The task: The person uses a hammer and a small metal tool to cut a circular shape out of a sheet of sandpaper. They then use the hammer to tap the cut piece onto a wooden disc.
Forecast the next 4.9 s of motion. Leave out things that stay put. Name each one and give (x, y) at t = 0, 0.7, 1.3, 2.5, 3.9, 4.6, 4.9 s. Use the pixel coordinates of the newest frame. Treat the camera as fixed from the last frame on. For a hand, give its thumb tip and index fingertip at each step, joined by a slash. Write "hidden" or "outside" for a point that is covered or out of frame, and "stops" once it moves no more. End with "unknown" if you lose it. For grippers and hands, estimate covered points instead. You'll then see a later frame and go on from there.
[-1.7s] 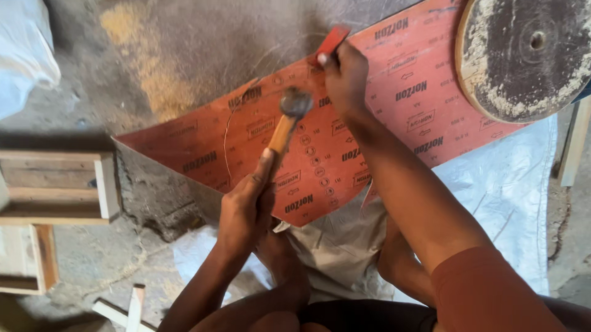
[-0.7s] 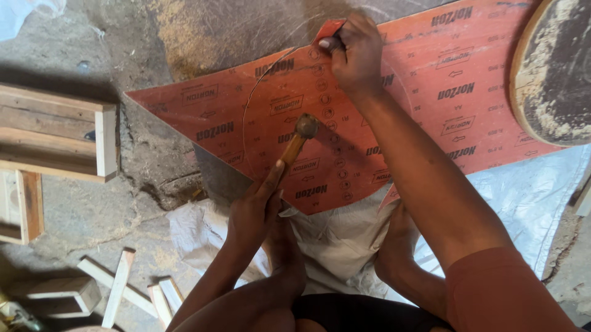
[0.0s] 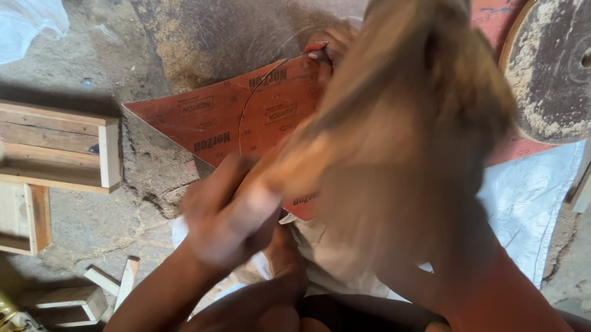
wooden-handled hammer: (319, 148) (269, 144) (268, 148) (259, 143) (332, 146) (347, 139) (291, 145)
small red metal cutting tool: (316, 46) (314, 21) (429, 44) (416, 85) (400, 96) (409, 96) (436, 100)
long red sandpaper sheet: (494, 32) (494, 32) (410, 177) (479, 129) stops
left hand: (274, 183)/(277, 175) (271, 182)/(248, 145) (272, 188)/(249, 151) (266, 181)/(243, 145) (290, 187)/(314, 146) (302, 194)/(318, 154) (271, 192)/(275, 150)
right hand: (320, 60)/(317, 53) (323, 22)/(321, 21) (505, 19)/(493, 56) (398, 87)/(399, 91) (390, 93)/(394, 97) (392, 100)/(395, 102) (421, 98)/(414, 97)

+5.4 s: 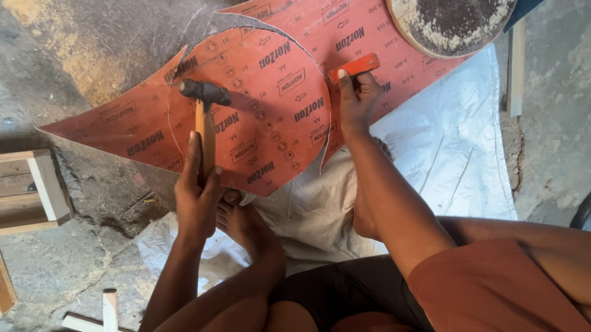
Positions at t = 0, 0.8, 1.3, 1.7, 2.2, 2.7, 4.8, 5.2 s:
wooden-handled hammer: (205, 131) (208, 135) (318, 92) (304, 105) (220, 110) (196, 151) (109, 108) (109, 108)
small red metal cutting tool: (356, 67) (345, 71) (351, 65) (356, 61) (362, 56) (283, 43) (299, 8) (304, 15)
round red sandpaper piece: (251, 111) (251, 111) (251, 111) (251, 111) (251, 111) (240, 132) (232, 163) (94, 171)
left hand: (217, 168)/(192, 132) (219, 172)/(193, 137) (276, 152)/(292, 109) (276, 149)/(292, 104) (238, 169)/(204, 127) (216, 196)/(186, 162) (172, 146)/(171, 139) outside
right hand: (342, 71)/(342, 78) (331, 74)/(336, 81) (327, 79)/(337, 91) (324, 96)/(328, 89) (345, 55)/(337, 64) (268, 47)/(259, 54) outside/(306, 6) outside/(314, 9)

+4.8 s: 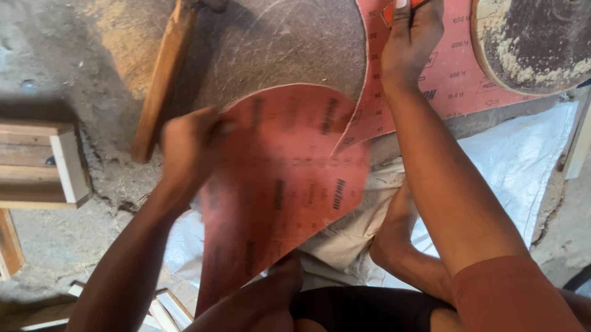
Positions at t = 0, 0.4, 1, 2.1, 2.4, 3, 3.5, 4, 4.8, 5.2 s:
wooden-handled hammer: (165, 74) (165, 74) hidden (134, 103) (74, 168) (143, 193) (151, 189) (150, 197) (149, 187) (146, 191)
small red metal cutting tool: (395, 11) (396, 20) (419, 63) hidden hidden (252, 139) (283, 65) (265, 106) (262, 108) (259, 110)
round red sandpaper piece: (282, 166) (131, 135) (214, 127) (229, 93) (229, 93) (208, 90) (209, 92) (209, 125) stops
left hand: (219, 129)/(219, 121) (10, 202)/(7, 190) (169, 150)/(163, 132) (136, 132)/(127, 117) (110, 201)/(107, 193) (179, 217)/(163, 223) (183, 216)/(167, 224) (182, 218)/(165, 225) (183, 216)/(168, 224) (178, 216)/(165, 217)
right hand: outside/(404, 11) (411, 4)/(410, 16) (405, 65)/(399, 64) unknown

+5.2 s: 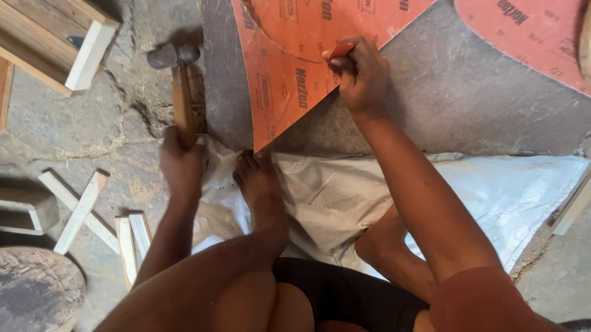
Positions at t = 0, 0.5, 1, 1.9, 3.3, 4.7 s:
wooden-handled hammer: (183, 97) (212, 118) (210, 120) (254, 116) (258, 116) (298, 81)
small red metal cutting tool: (341, 50) (336, 53) (334, 50) (332, 53) (354, 47) (348, 42)
left hand: (203, 136)/(190, 132) (209, 146)/(224, 151) (210, 148)/(221, 154) (237, 144)/(245, 156) (244, 140)/(245, 153) (277, 109)/(277, 130)
right hand: (337, 48)/(338, 49) (337, 53)/(334, 54) (332, 47)/(333, 54) (337, 58)/(332, 53) (355, 48)/(350, 55) (354, 61)/(345, 52)

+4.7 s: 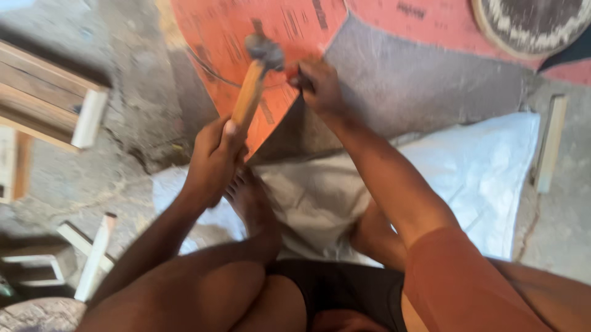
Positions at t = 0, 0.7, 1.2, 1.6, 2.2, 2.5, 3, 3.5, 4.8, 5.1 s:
wooden-handled hammer: (247, 99) (216, 135) (220, 129) (222, 114) (227, 121) (233, 134) (235, 132) (236, 132) (211, 220) (220, 234)
small red metal cutting tool: (293, 71) (280, 71) (275, 76) (271, 83) (269, 82) (267, 78) (271, 80) (267, 82) (332, 52) (471, 126)
pointed sandpaper offcut: hidden hidden hidden hidden hidden (199, 107) (199, 107) (199, 107) (199, 152) (231, 163)
left hand: (235, 120)/(243, 140) (211, 152)/(216, 165) (215, 150)/(226, 160) (213, 139)/(227, 145) (218, 147)/(229, 162) (229, 152)/(237, 167) (232, 152)/(242, 162) (231, 152)/(240, 165) (213, 234)/(216, 239) (216, 247)/(212, 248)
right hand: (302, 83)/(292, 78) (281, 77)/(275, 74) (274, 80)/(271, 81) (282, 86)/(271, 80) (275, 89)/(270, 81) (276, 85)/(263, 77) (275, 81)/(268, 82) (272, 83)/(266, 80) (334, 68)/(330, 62) (470, 132)/(463, 126)

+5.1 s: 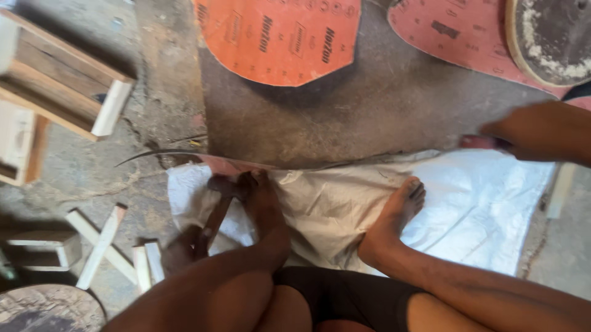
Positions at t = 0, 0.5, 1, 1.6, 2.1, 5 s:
small red metal cutting tool: (482, 142) (559, 107) (549, 39) (563, 30) (544, 20) hidden
round red sandpaper piece: (277, 35) outside (290, 17) (255, 35) (277, 46) (293, 119)
worn wooden disc: (552, 39) (552, 39) outside outside outside (277, 78)
left hand: (209, 232)/(204, 233) (277, 73)/(284, 37) (257, 84)/(286, 68) (220, 112)/(232, 81) (256, 136)/(245, 91) (204, 83)/(198, 82)
right hand: (479, 148)/(473, 141) (528, 126)/(536, 131) (516, 63)/(538, 51) (524, 68)/(550, 34) (520, 71)/outside unknown

